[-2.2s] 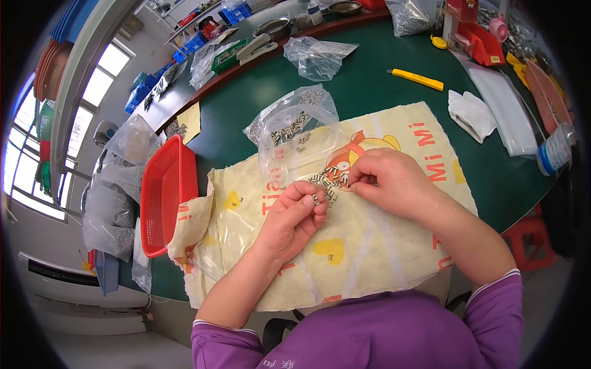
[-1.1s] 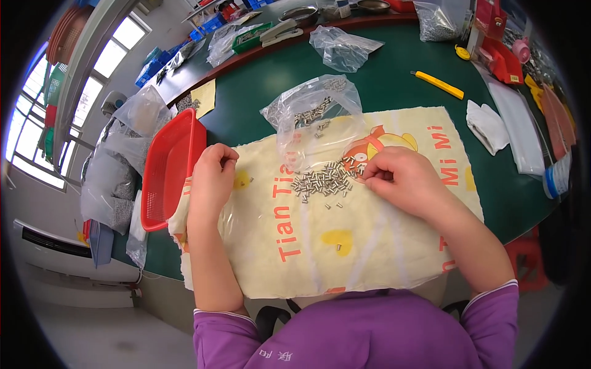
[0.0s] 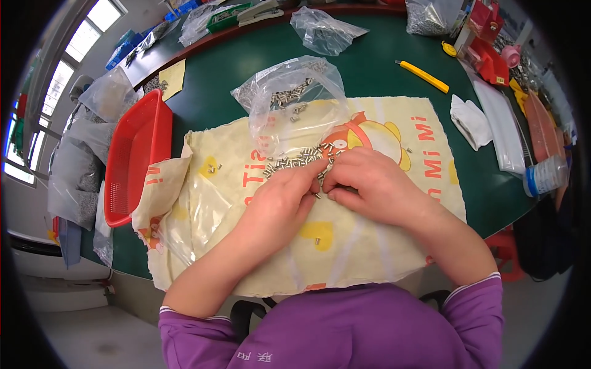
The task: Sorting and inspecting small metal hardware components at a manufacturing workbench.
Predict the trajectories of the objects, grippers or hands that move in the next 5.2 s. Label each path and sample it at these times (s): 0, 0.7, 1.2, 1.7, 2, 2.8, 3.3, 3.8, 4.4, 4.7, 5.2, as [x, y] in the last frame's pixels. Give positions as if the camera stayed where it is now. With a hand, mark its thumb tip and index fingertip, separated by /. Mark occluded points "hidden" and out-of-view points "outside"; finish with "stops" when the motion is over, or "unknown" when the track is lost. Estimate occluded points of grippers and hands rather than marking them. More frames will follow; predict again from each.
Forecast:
small bunch of metal sleeves: hidden [317, 195] [324, 197] [335, 193] [334, 195] [324, 194] [322, 205] [328, 204] [328, 202] [328, 203] [324, 204]
left hand: [307, 199]/[322, 163] [312, 203]/[320, 155] [311, 202]/[317, 157] [316, 205]/[329, 164] [313, 203]/[325, 162] [313, 198]/[319, 157] [317, 209]/[321, 166] stops
right hand: [335, 195]/[333, 188] [334, 200]/[330, 192] [336, 194]/[333, 190] [360, 180]/[351, 183] [358, 183]/[349, 186] [336, 196]/[338, 189] [335, 204]/[335, 197] [340, 205]/[337, 197] stops

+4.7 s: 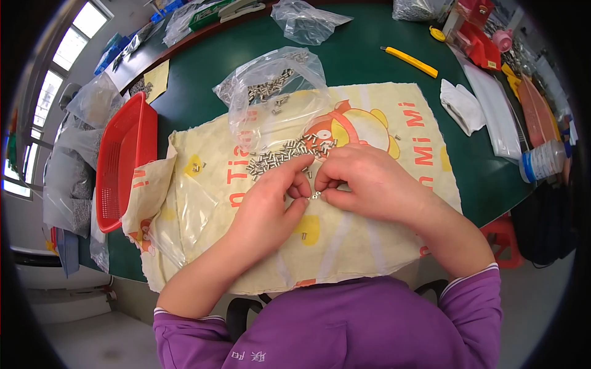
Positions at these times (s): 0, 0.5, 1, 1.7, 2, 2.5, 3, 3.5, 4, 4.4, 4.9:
small bunch of metal sleeves: [315, 196] [311, 197] [312, 197] [295, 178] [286, 173] [283, 166] [281, 165] hidden hidden hidden hidden
left hand: [302, 201]/[310, 160] [302, 204]/[308, 156] [306, 205]/[316, 173] [289, 178]/[288, 165] [275, 170]/[284, 163] [274, 164]/[278, 152] [277, 166]/[277, 153] [186, 137]/[189, 133] [199, 150]/[204, 143] [291, 187]/[303, 156] [296, 184]/[305, 145]
right hand: [329, 192]/[329, 186] [328, 193]/[328, 188] [334, 167]/[333, 160] [331, 156]/[332, 152] [331, 159]/[332, 155] [332, 160]/[333, 156] [333, 160]/[334, 156] [333, 157]/[335, 154] [332, 159]/[333, 153] [322, 180]/[315, 172] [324, 176]/[325, 170]

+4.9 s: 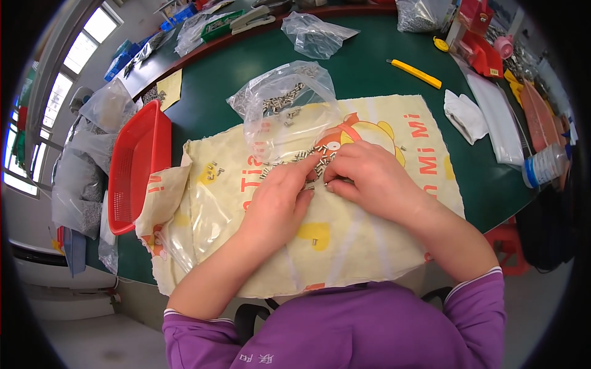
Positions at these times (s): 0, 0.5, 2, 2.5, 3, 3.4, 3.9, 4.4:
left hand: [306, 193]/[316, 156] [304, 194]/[313, 155] [317, 206]/[323, 164] [315, 209]/[318, 157] [297, 205]/[308, 157] [297, 204]/[308, 158] [306, 204]/[313, 158] [319, 206]/[318, 161]
right hand: [334, 186]/[335, 179] [329, 188]/[324, 180] [336, 196]/[331, 189] [339, 190]/[335, 186] [329, 194]/[327, 188] [335, 185]/[333, 179] [339, 189]/[337, 183] [333, 198]/[336, 192]

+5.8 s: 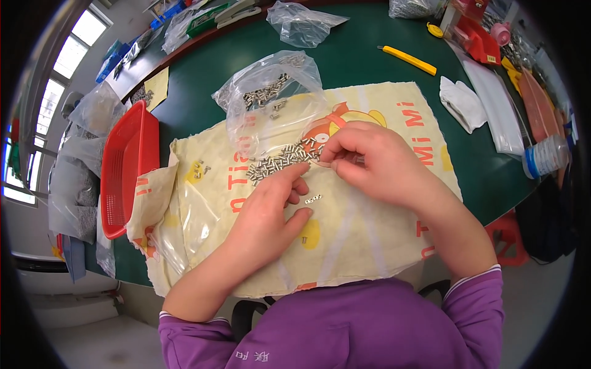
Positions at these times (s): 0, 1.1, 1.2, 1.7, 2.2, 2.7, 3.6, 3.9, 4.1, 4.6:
small bunch of metal sleeves: [313, 198] [283, 173] [276, 169] [269, 163] [270, 163] [268, 164] [275, 171] [275, 175] [272, 173] [197, 146]
left hand: [305, 214]/[305, 169] [276, 171]/[282, 165] [266, 166]/[276, 159] [255, 158]/[266, 151] [260, 163]/[265, 152] [257, 160]/[266, 156] [264, 169]/[270, 161] [264, 172]/[270, 164] [262, 170]/[269, 164] [192, 146]/[194, 144]

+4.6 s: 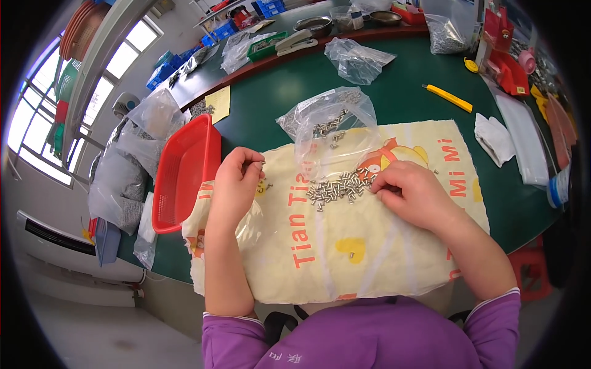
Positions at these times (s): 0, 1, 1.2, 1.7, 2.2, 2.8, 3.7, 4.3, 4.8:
left hand: [258, 162]/[259, 161] [322, 210]/[321, 195] [342, 212]/[346, 193] [350, 221]/[355, 188] [347, 221]/[357, 187] [347, 221]/[356, 185] [356, 227]/[361, 188] [334, 215]/[350, 182] [348, 220]/[355, 183]
right hand: [383, 193]/[380, 188] [367, 207]/[358, 198] [370, 207]/[363, 200] [371, 210]/[369, 204] [373, 215]/[369, 211] [371, 213]/[370, 211] [378, 215]/[378, 212] [377, 219]/[374, 218] [377, 215]/[374, 211]

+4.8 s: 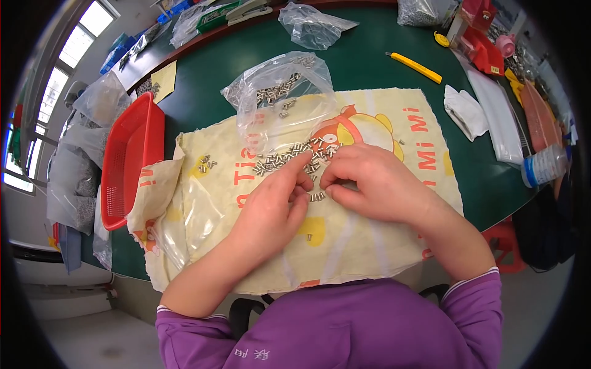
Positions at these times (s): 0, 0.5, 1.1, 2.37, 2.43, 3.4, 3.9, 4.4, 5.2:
small bunch of metal sleeves: [317, 196] [319, 201] [317, 202] hidden hidden [273, 160] [238, 137] [207, 157] hidden
left hand: [303, 198]/[308, 155] [313, 207]/[314, 162] [309, 210]/[313, 160] [314, 205]/[320, 197] [313, 202]/[316, 195] [265, 158]/[273, 146] [232, 136]/[233, 129] [199, 158]/[200, 154] [311, 202]/[316, 154]
right hand: [335, 190]/[332, 186] [329, 201]/[332, 193] [334, 203]/[333, 193] [333, 169]/[329, 161] [333, 169]/[329, 161] [334, 175]/[329, 168] [336, 176]/[331, 167] [337, 175]/[335, 168] [334, 185]/[331, 178]

